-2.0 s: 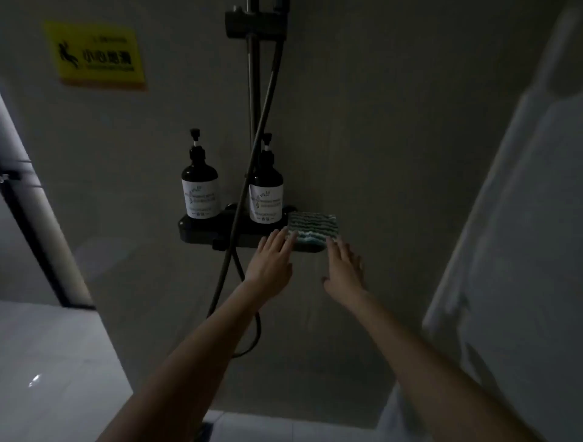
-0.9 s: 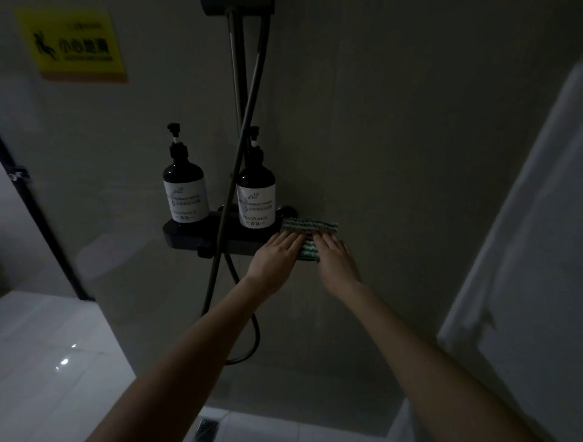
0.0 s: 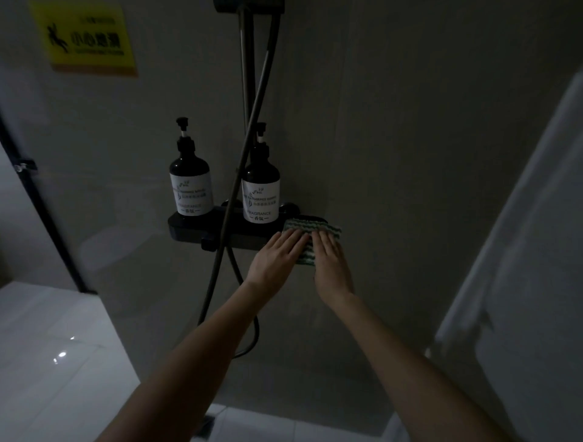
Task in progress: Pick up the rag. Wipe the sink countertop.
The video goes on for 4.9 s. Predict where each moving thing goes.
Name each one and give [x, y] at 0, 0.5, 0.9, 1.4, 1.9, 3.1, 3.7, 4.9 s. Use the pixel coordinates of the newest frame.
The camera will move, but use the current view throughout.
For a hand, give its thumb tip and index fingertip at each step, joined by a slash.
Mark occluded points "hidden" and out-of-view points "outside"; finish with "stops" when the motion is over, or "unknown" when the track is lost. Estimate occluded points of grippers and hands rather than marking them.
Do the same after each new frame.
green and white zigzag rag: [310, 242] [280, 250] [152, 289] outside outside outside outside outside
left hand: [292, 251]/[307, 223] [254, 259]/[267, 240] [131, 305]/[140, 284] outside outside outside outside outside
right hand: [324, 253]/[320, 222] [293, 251]/[283, 224] [177, 272]/[156, 252] [2, 362]/outside outside outside outside outside

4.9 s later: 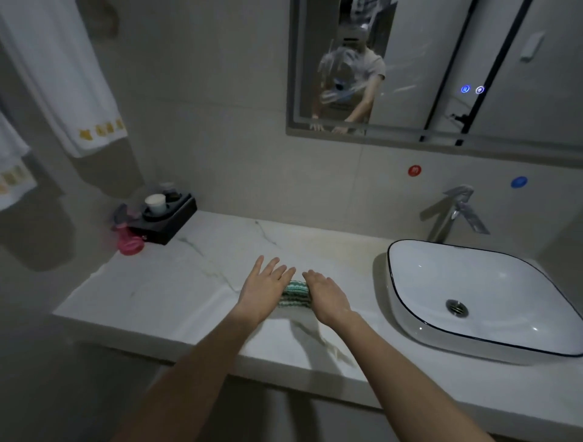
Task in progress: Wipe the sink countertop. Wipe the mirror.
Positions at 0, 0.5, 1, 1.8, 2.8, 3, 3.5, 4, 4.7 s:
green and white zigzag rag: [295, 293] [293, 252] [282, 294] [274, 320] [278, 325] [278, 328] [280, 333] [272, 282] [316, 190]
left hand: [273, 281]/[294, 258] [269, 253]/[275, 249] [265, 299]/[267, 298] [242, 331]/[248, 311] [227, 336]/[236, 301] [225, 337]/[236, 300] [215, 340]/[230, 300] [211, 302]/[227, 270] [267, 193]/[268, 166]
right hand: [321, 289]/[305, 264] [312, 250]/[301, 231] [295, 291]/[291, 275] [269, 322]/[279, 297] [258, 331]/[272, 302] [259, 331]/[268, 308] [267, 340]/[260, 341] [275, 272]/[272, 266] [320, 181]/[319, 174]

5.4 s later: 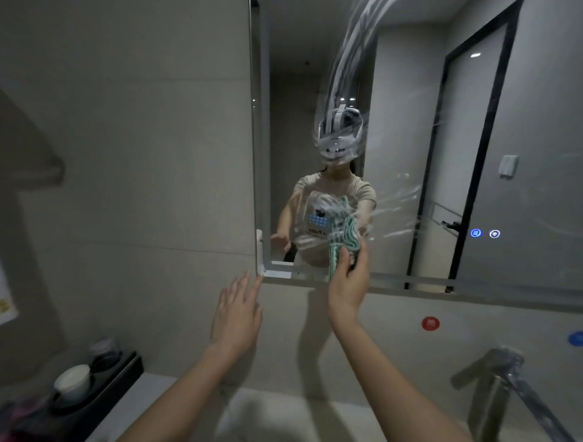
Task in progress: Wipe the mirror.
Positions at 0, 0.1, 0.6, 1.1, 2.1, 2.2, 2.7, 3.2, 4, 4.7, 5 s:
green and white zigzag rag: [344, 242] [340, 232] [309, 209] [294, 242] [295, 227] [295, 241] [316, 187] [298, 249] [297, 209] [328, 191] [292, 182]
left hand: [258, 307]/[257, 276] [256, 289]/[254, 260] [255, 225]/[248, 207] [261, 223]/[254, 209] [263, 224]/[252, 213] stops
right hand: [347, 247]/[355, 233] [343, 238]/[353, 224] [294, 218]/[287, 194] [273, 251]/[276, 230] [274, 235]/[275, 214] [274, 249]/[273, 229] [294, 192]/[295, 169] [279, 259]/[272, 239] [275, 215]/[276, 193] [306, 194]/[310, 173] [270, 186]/[272, 165]

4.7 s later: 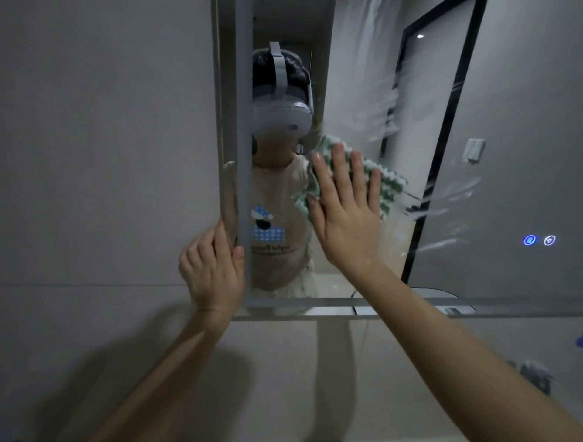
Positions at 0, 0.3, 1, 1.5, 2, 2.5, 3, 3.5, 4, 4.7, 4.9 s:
green and white zigzag rag: [351, 184] [291, 169] [388, 200] [377, 208] [420, 186] [343, 243] [447, 181] [344, 228] [434, 128] [396, 83] [438, 104]
left hand: [233, 239]/[214, 221] [236, 239]/[217, 220] [236, 241]/[214, 220] [285, 199]/[280, 160] [283, 202]/[279, 170] stops
right hand: [313, 190]/[322, 153] [251, 176]/[255, 137] [354, 208]/[361, 171] [335, 218]/[342, 182] [390, 183]/[410, 147] [308, 253]/[311, 221] [425, 167]/[454, 141] [308, 239]/[311, 203] [406, 105]/[443, 75] [345, 90]/[371, 31] [399, 100]/[431, 53]

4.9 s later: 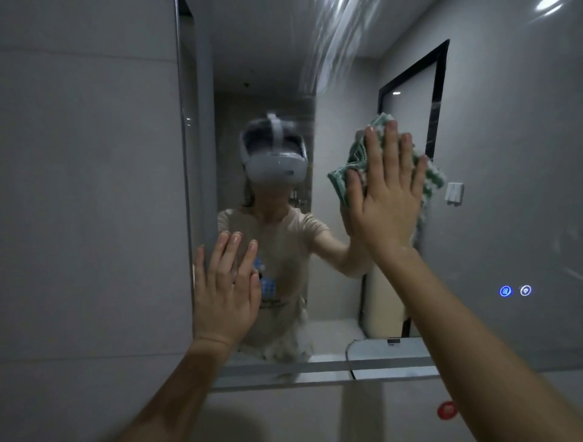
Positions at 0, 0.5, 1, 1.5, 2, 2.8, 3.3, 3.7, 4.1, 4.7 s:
green and white zigzag rag: [387, 170] [250, 144] [345, 120] [370, 109] [370, 103] [331, 26] outside outside outside outside
left hand: [252, 266]/[247, 236] [249, 268]/[246, 238] [251, 268]/[249, 238] [257, 223]/[255, 196] [260, 151]/[259, 126] [258, 155]/[259, 130] [260, 155]/[260, 130] [259, 153]/[262, 128] [260, 155]/[262, 126] [278, 40]/[272, 18]
right hand: [352, 167]/[375, 128] [204, 162]/[201, 116] [301, 135]/[303, 85] [327, 108]/[349, 60] [331, 99]/[354, 48] [290, 44]/outside outside outside outside outside

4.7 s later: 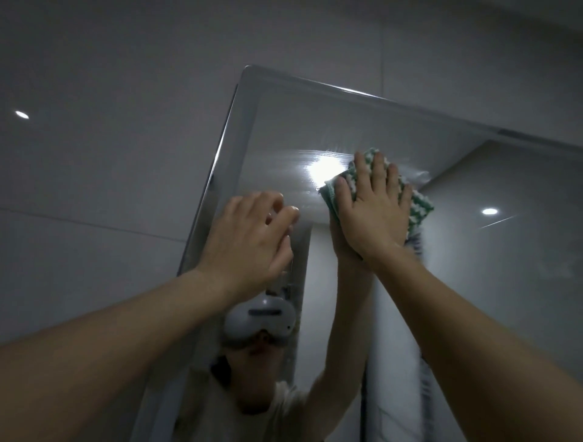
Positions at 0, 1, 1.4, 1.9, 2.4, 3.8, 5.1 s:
green and white zigzag rag: [376, 199] [314, 135] [415, 158] [292, 115] [368, 123] [350, 236] [428, 336]
left hand: [286, 238]/[282, 220] [269, 210]/[264, 204] [267, 212]/[265, 208] [268, 208]/[267, 202] [270, 208]/[268, 203] [271, 272]/[264, 226] [299, 403]/[282, 341]
right hand: [341, 178]/[361, 148] [281, 112]/[290, 85] [391, 128]/[410, 113] [255, 92]/[272, 68] [340, 95]/[358, 80] [312, 232]/[331, 195] [386, 338]/[395, 292]

